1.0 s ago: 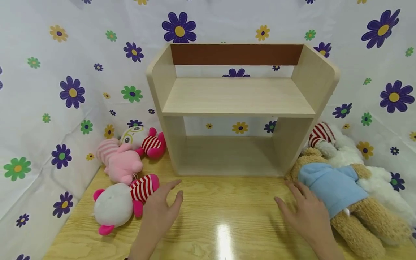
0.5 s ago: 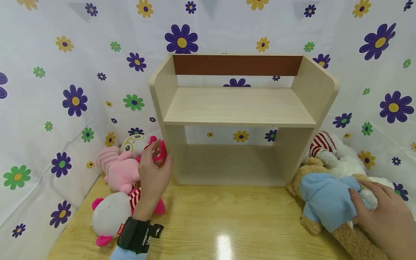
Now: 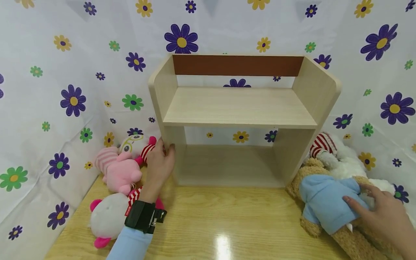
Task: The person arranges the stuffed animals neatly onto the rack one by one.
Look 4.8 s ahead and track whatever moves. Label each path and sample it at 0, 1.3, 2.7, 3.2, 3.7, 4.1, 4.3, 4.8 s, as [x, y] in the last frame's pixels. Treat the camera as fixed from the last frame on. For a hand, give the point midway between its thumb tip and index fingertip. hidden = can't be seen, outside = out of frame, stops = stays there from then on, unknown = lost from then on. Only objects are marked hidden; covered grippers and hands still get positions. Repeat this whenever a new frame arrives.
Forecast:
brown teddy bear in blue hoodie: [333, 204] [361, 167] [316, 190] [318, 192] [321, 193] [308, 198] [289, 191] [262, 172]
right hand: [340, 188] [333, 174] [295, 179] unknown

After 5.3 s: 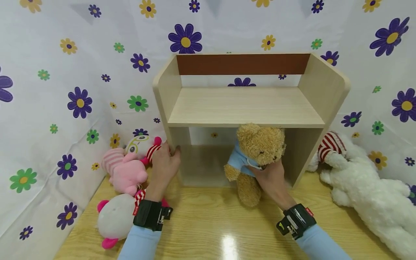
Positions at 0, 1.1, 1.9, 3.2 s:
brown teddy bear in blue hoodie: [252, 162] [228, 147] [206, 148] [207, 148]
right hand: [246, 152] [227, 138] [204, 144] [194, 156]

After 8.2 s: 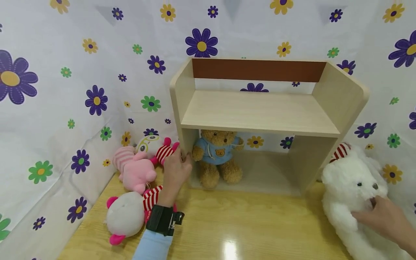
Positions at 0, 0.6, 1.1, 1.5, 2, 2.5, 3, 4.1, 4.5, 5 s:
plain white teddy bear: hidden [322, 209] [277, 185] [271, 173] [267, 163] [262, 156] [253, 155] stops

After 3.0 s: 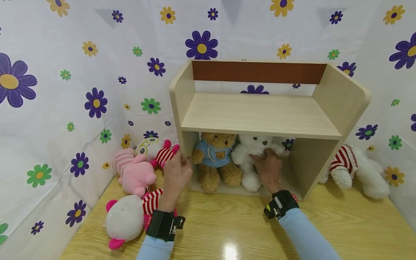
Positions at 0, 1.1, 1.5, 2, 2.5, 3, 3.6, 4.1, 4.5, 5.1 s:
right hand: [247, 152] [245, 163] [243, 167] [243, 166] [249, 172] [262, 185] [276, 197] [303, 198] [320, 192] [327, 179]

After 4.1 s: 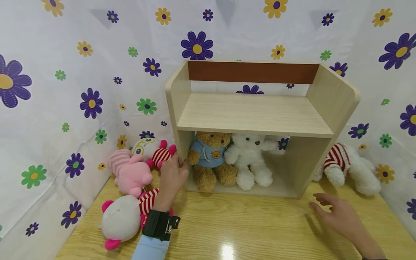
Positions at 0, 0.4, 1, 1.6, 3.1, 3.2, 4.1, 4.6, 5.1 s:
white teddy bear in striped sweater: [343, 162] [343, 162] [343, 162] [344, 161] [357, 184] [357, 183] [350, 174] stops
right hand: [297, 196] [314, 190] [321, 177] [320, 175] [347, 158] [345, 159] [328, 172] [323, 171] [319, 167]

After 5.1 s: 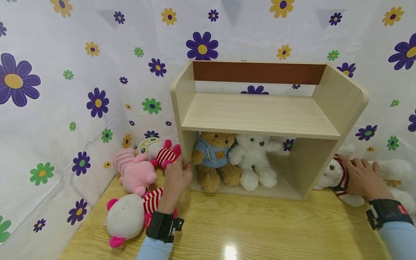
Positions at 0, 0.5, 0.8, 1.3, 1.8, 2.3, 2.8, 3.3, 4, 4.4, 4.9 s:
white teddy bear in striped sweater: [356, 177] [356, 177] [357, 178] [360, 182] [365, 186] [369, 193] [362, 199] [346, 204] [312, 205] [285, 198] [283, 167]
right hand: [324, 169] [326, 169] [327, 170] [331, 172] [344, 176] [351, 180] [341, 186] [328, 195] [302, 198] [281, 190] [282, 161]

